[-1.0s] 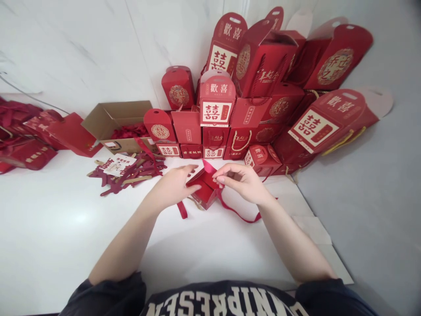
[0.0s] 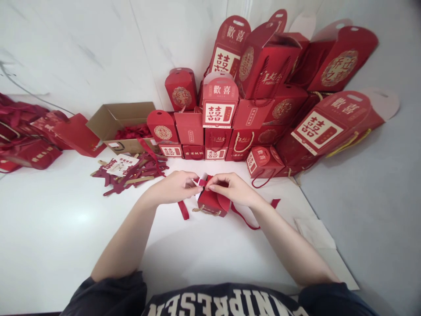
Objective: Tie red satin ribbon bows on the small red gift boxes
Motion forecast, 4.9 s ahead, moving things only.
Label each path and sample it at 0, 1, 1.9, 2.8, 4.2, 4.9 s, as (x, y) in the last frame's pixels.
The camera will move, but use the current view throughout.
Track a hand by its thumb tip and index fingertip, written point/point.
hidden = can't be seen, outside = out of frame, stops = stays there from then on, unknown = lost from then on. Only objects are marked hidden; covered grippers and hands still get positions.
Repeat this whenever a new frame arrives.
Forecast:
small red gift box with rope handle: (212, 197) (213, 196) (211, 195) (205, 203) (203, 199) (207, 202)
red satin ribbon: (205, 183) (218, 189) (208, 187) (210, 189) (207, 178) (218, 168)
left hand: (204, 189)/(196, 192) (206, 186)/(202, 186) (176, 197)/(173, 199) (186, 163)/(191, 156) (219, 166)/(209, 164) (207, 201)/(210, 197)

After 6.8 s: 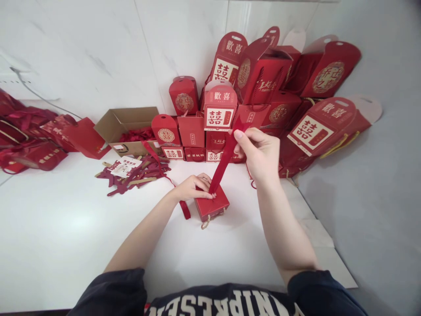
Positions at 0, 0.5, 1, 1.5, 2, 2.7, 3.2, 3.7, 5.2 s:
red satin ribbon: (223, 164) (214, 185) (216, 184) (216, 198) (212, 192) (208, 198) (206, 199) (209, 200) (216, 196)
right hand: (236, 135)/(233, 143) (220, 193)/(214, 188) (224, 178)/(219, 178) (209, 205)/(208, 205) (177, 241)/(171, 230) (216, 189)/(218, 191) (220, 206)/(218, 208) (222, 196)/(217, 198) (220, 187)/(218, 192)

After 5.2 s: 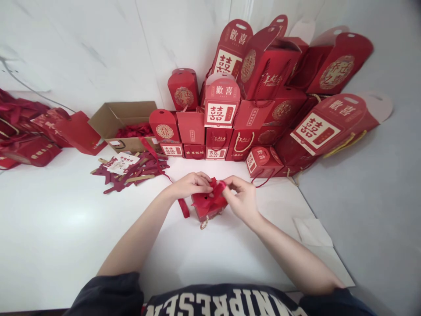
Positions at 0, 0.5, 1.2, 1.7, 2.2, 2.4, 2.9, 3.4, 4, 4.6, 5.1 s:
red satin ribbon: (216, 195) (213, 189) (210, 192) (212, 198) (216, 194) (217, 194) (215, 192) (213, 196) (221, 187) (223, 190) (215, 190)
left hand: (213, 191)/(211, 197) (212, 200)/(207, 201) (210, 197)/(213, 198) (211, 198)/(212, 198) (208, 190)/(210, 189) (207, 189)/(211, 187) (209, 190)/(213, 188) (210, 190)/(213, 189) (210, 192)/(212, 192) (208, 191)/(213, 190) (207, 190)/(206, 190)
right hand: (220, 186)/(218, 191) (176, 227)/(174, 223) (217, 191)/(218, 190) (218, 202)/(215, 201) (216, 187)/(209, 188) (215, 187)/(212, 188) (222, 188)/(218, 185) (222, 189)/(216, 183) (250, 174)/(242, 173) (225, 178)/(229, 198) (226, 191)/(230, 197)

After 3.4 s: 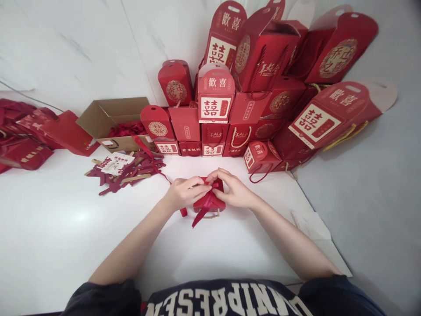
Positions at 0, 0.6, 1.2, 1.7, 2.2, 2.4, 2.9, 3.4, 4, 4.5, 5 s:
red satin ribbon: (210, 195) (218, 185) (220, 189) (211, 189) (210, 189) (209, 190) (208, 192) (207, 189) (205, 191) (205, 191) (209, 191)
left hand: (206, 189)/(210, 187) (206, 191)/(209, 190) (204, 190)/(210, 189) (203, 189)/(202, 189) (199, 192)/(194, 195) (196, 192)/(190, 195) (198, 192)/(191, 197) (197, 187)/(193, 194) (191, 189)/(183, 195) (184, 200)/(186, 202) (205, 191)/(206, 194)
right hand: (219, 187)/(212, 182) (247, 171)/(239, 170) (222, 177)/(227, 196) (223, 190)/(227, 195) (224, 188)/(224, 192) (226, 189)/(226, 192) (222, 193)/(224, 200) (220, 193)/(225, 200) (221, 192)/(226, 197) (222, 193)/(223, 197) (227, 190)/(228, 195)

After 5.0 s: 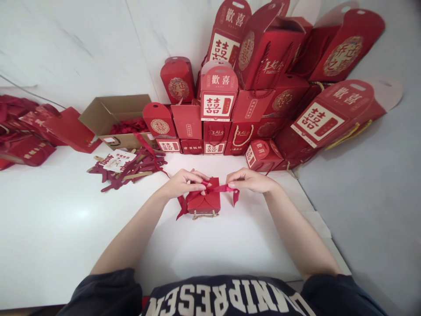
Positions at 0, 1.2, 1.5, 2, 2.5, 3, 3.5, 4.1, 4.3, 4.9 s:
left hand: (206, 188)/(207, 191) (207, 188)/(202, 185) (205, 188)/(199, 186) (205, 184)/(200, 186) (206, 184)/(201, 185) (202, 188)/(208, 185) (200, 186)/(206, 187) (180, 202)/(182, 196) (191, 199)/(185, 201) (197, 185)/(191, 195)
right hand: (228, 188)/(229, 193) (212, 180)/(210, 185) (210, 181)/(209, 183) (210, 182)/(209, 185) (214, 188)/(208, 194) (215, 187)/(212, 187) (212, 181)/(207, 182) (229, 181)/(231, 185) (226, 172)/(225, 186) (216, 186)/(221, 194)

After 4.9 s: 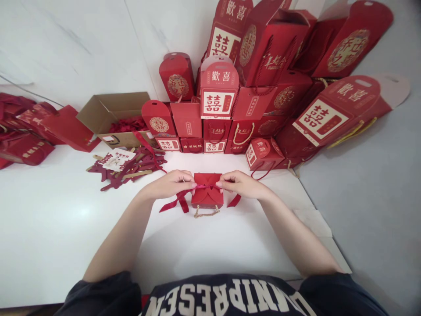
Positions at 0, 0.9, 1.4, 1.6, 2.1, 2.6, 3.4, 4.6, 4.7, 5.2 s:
small red gift box with rope handle: (207, 191) (205, 194) (205, 195) (205, 194) (204, 195) (204, 197) (205, 197) (202, 198) (202, 198) (205, 193)
red satin ribbon: (208, 186) (206, 189) (208, 188) (208, 187) (207, 186) (203, 188) (205, 188) (200, 190) (200, 190) (206, 189)
left hand: (198, 185)/(192, 194) (189, 198)/(186, 200) (207, 184)/(207, 188) (208, 186)/(209, 184) (205, 192)/(209, 180) (207, 193)/(213, 182) (204, 189)/(199, 186) (191, 189)/(192, 174) (193, 197)/(194, 180) (198, 190)/(196, 187)
right hand: (217, 185)/(222, 193) (219, 191)/(225, 195) (219, 191)/(226, 195) (219, 190)/(226, 194) (222, 188)/(229, 191) (209, 187)/(200, 186) (212, 176)/(210, 177) (215, 188)/(213, 177) (213, 190)/(209, 175) (219, 180)/(217, 171)

